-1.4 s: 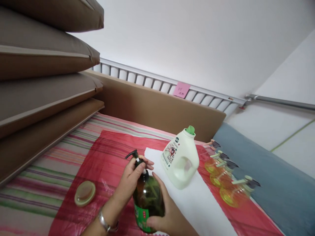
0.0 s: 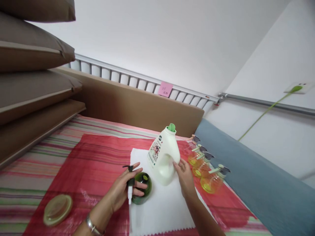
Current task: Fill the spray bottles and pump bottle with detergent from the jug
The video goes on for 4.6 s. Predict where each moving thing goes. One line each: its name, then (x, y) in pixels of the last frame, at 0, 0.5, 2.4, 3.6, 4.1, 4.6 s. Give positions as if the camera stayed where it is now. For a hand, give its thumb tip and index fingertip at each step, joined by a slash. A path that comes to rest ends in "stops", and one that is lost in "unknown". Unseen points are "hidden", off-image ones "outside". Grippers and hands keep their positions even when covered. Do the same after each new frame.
black pump head with white tube: (130, 184) (130, 184) (136, 191) stops
pale green detergent jug: (164, 156) (182, 178) (202, 192) (203, 192) hidden hidden
left hand: (137, 170)/(138, 163) (135, 170)/(139, 162) (143, 177)/(146, 169) stops
right hand: (175, 161)/(177, 158) (187, 162)/(189, 165) (196, 191)/(199, 177) (195, 188)/(196, 177) unknown

